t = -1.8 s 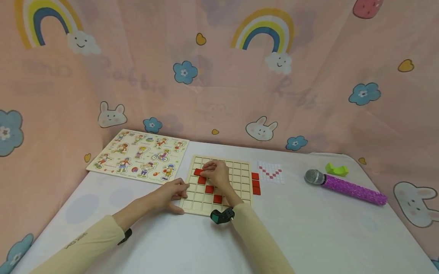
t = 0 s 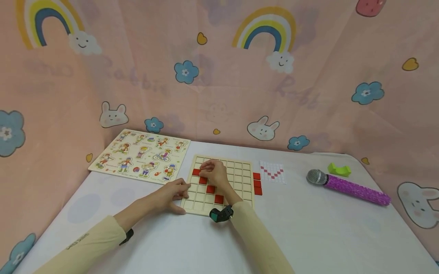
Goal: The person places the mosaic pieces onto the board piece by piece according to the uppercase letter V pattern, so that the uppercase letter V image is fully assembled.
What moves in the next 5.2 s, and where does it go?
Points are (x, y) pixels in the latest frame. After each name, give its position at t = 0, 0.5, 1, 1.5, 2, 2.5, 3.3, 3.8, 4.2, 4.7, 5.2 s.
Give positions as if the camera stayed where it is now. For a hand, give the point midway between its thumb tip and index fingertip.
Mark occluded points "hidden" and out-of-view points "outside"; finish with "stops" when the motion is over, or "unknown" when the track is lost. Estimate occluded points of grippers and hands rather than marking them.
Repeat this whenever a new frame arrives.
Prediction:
red square mosaic tile: (258, 191) (258, 191) (258, 191) (258, 191) (258, 191) (258, 190) (258, 193) (259, 193) (256, 195) (248, 194) (240, 192)
right hand: (207, 170) (209, 169) (225, 171) (249, 174) (270, 185) (267, 189) (268, 191) (270, 192) (266, 193) (258, 192) (250, 190)

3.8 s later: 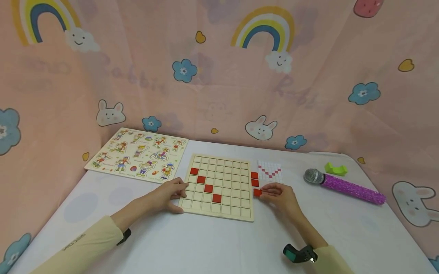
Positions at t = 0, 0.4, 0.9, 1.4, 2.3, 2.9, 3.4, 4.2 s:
red square mosaic tile: (257, 193) (254, 194) (246, 193) (238, 192) (232, 191) (229, 191) stops
right hand: (267, 191) (264, 192) (255, 191) (248, 189) (240, 190) (239, 189) (237, 188) (266, 181)

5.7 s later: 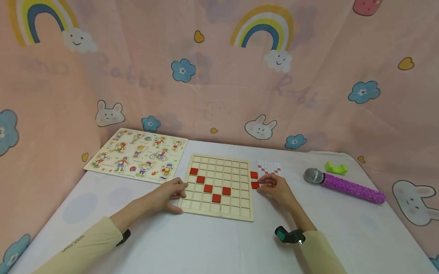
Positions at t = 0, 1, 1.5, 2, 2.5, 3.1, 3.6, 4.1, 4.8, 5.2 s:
red square mosaic tile: (255, 185) (255, 187) (256, 185) (254, 185) (251, 184) (247, 184) (244, 183) (243, 182) (239, 183) (238, 183)
right hand: (265, 183) (265, 185) (266, 184) (263, 183) (261, 184) (258, 183) (255, 183) (254, 182) (249, 182) (247, 182)

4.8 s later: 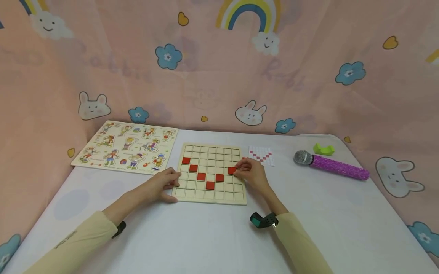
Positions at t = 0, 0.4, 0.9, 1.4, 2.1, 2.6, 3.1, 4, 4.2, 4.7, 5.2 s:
right hand: (241, 169) (240, 169) (240, 169) (239, 168) (239, 168) (246, 164) (259, 160) (255, 160) (256, 161) (254, 164) (253, 168)

